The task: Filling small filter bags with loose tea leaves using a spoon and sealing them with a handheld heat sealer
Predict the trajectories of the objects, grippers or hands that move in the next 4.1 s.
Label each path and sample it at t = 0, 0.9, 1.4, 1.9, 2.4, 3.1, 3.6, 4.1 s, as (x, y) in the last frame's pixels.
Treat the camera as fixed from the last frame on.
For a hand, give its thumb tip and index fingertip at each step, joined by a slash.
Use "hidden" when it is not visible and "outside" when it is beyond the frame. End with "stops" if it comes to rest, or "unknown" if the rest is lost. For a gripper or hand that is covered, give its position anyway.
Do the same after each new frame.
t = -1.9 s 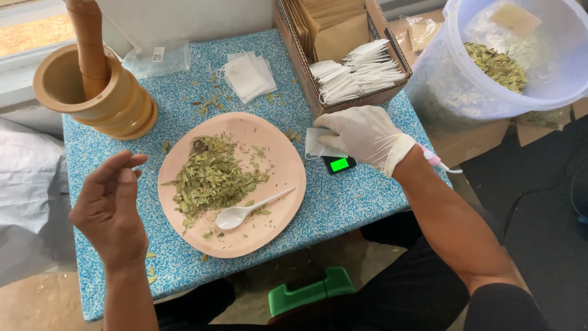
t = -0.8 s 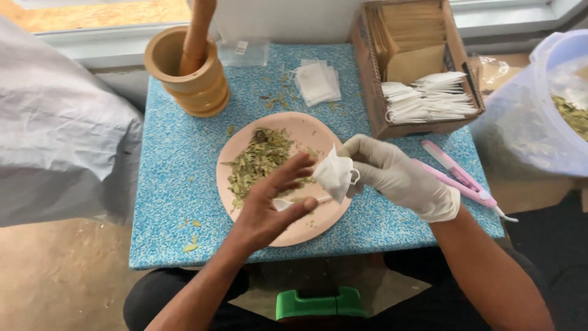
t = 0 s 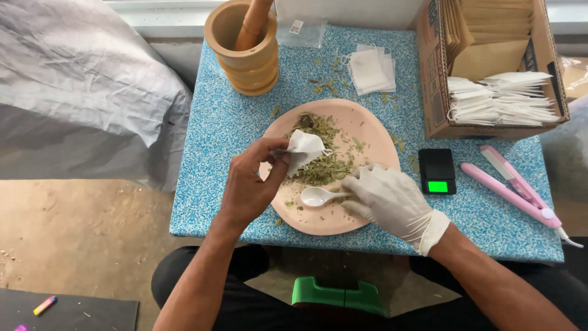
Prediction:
white filter tea bag: (303, 150) (320, 166) (313, 177) (310, 173) (297, 161) (302, 157) (319, 173) (307, 162)
white plastic spoon: (333, 196) (372, 159) (353, 175) (352, 170) (367, 158) (378, 158) (357, 175) (360, 164)
left hand: (285, 154)/(291, 144) (302, 168)/(318, 145) (315, 174)/(317, 166) (310, 180)/(317, 167) (292, 165)/(292, 157) (293, 163)/(294, 152) (322, 178)/(324, 171) (300, 166)/(302, 157)
right hand: (344, 206)/(350, 187) (396, 158)/(392, 151) (370, 176)/(364, 169) (368, 173)/(363, 168) (385, 162)/(380, 154) (405, 166)/(398, 155) (372, 177)/(368, 172) (377, 164)/(369, 157)

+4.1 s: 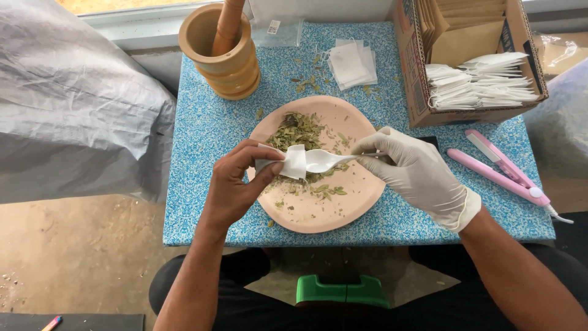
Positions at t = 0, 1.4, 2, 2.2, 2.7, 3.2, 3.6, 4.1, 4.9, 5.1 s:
white filter tea bag: (288, 162) (298, 166) (292, 162) (279, 154) (286, 157) (292, 167) (300, 171) (303, 172) (296, 166) (285, 159)
white plastic spoon: (339, 159) (339, 164) (344, 160) (346, 155) (351, 151) (366, 150) (352, 172) (342, 169) (334, 164) (336, 159)
left hand: (281, 167)/(282, 157) (290, 173)/(294, 145) (283, 169)/(279, 155) (270, 160)/(267, 149) (275, 163)/(273, 151) (279, 166)/(282, 160) (290, 170)/(291, 163) (299, 185)/(305, 153) (286, 168)/(289, 152) (271, 161)/(273, 153)
right hand: (357, 158)/(349, 152) (360, 164)/(345, 157) (360, 161)/(349, 153) (367, 156)/(357, 149) (374, 149)/(366, 146) (391, 152)/(387, 143) (372, 171)/(365, 164) (366, 170)/(357, 163) (353, 167)/(348, 162) (359, 164)/(352, 156)

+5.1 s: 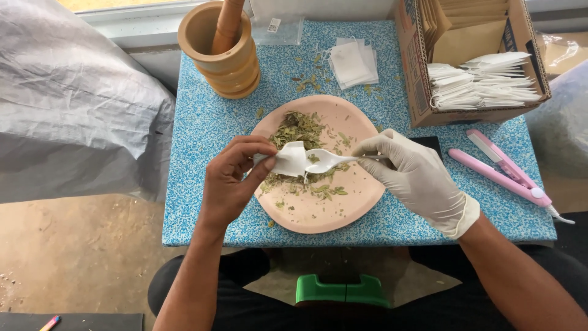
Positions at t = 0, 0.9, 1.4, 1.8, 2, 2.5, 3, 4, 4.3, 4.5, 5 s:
white filter tea bag: (286, 159) (350, 174) (436, 149) (435, 149) (435, 149) (435, 149) (435, 149) (383, 201) (334, 214) (321, 171) (332, 165)
white plastic spoon: (339, 159) (337, 177) (337, 187) stops
pink handheld heat sealer: (500, 171) (500, 171) (500, 171) (500, 171) (502, 157) (512, 160) (504, 149) (552, 173) stops
left hand: (273, 161)/(275, 153) (335, 184)/(339, 160) (280, 148)/(277, 122) (270, 144)/(266, 119) (268, 144)/(262, 118) (260, 143)/(254, 116) (252, 141)/(245, 116) (314, 164)/(360, 166) (331, 198)/(356, 194) (307, 170)/(313, 166) (313, 162)/(320, 158)
right hand: (361, 164)/(354, 156) (364, 172)/(362, 153) (449, 141)/(470, 118) (485, 172)/(507, 135) (489, 173)/(508, 143) (505, 160)/(523, 132) (490, 154)/(470, 141) (408, 178)/(399, 180) (349, 187)/(343, 185) (394, 122)/(373, 103) (387, 157)/(390, 127)

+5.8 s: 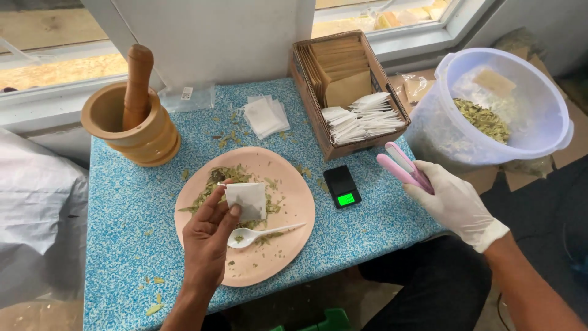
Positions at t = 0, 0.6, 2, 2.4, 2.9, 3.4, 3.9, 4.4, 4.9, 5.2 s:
white filter tea bag: (246, 201) (237, 193) (254, 207) (250, 208) hidden hidden hidden hidden hidden (255, 218)
pink handheld heat sealer: (407, 171) (258, 191) (256, 174) (255, 175) (256, 176) (254, 175) (255, 177) (260, 180) (255, 182) (257, 183)
left hand: (238, 211)/(224, 182) (225, 206)/(211, 175) (243, 208)/(230, 179) (242, 209)/(231, 177) (245, 210)/(239, 186) (243, 208)/(236, 186) (244, 210)/(238, 188) (245, 209)/(240, 188) (247, 212)/(231, 178) (248, 214)/(253, 202)
right hand: (408, 189)/(413, 164) (283, 204)/(273, 169) (276, 203)/(270, 179) (278, 204)/(271, 178) (274, 203)/(266, 180) (271, 201)/(259, 175) (274, 201)/(260, 178) (276, 206)/(265, 184) (275, 209)/(266, 183) (276, 213)/(268, 187)

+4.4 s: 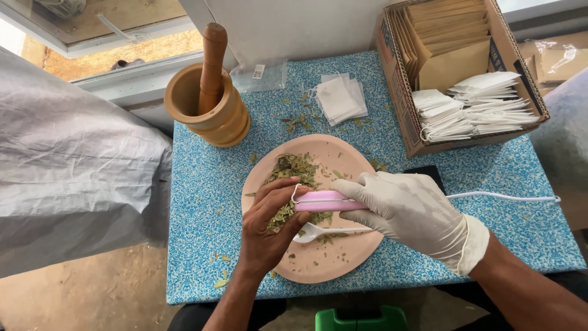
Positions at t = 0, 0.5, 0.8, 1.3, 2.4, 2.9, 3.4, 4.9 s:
white filter tea bag: hidden hidden (319, 219) (319, 222) (317, 218) (347, 172) (338, 189) (428, 183)
pink handheld heat sealer: (334, 200) (331, 201) (331, 203) (330, 207) (331, 201) (373, 162) (361, 176) (450, 176)
left hand: (310, 213)/(306, 188) (311, 214)/(297, 174) (312, 216)/(318, 202) (315, 217)/(320, 204) (308, 212)/(314, 197) (295, 201)/(302, 182) (303, 205)/(310, 187) (290, 198)/(295, 187)
right hand: (344, 212)/(333, 185) (343, 216)/(335, 185) (343, 220)/(337, 188) (343, 225)/(334, 193) (341, 218)/(336, 189) (383, 184)/(366, 153) (369, 197)/(353, 168) (459, 194)/(454, 164)

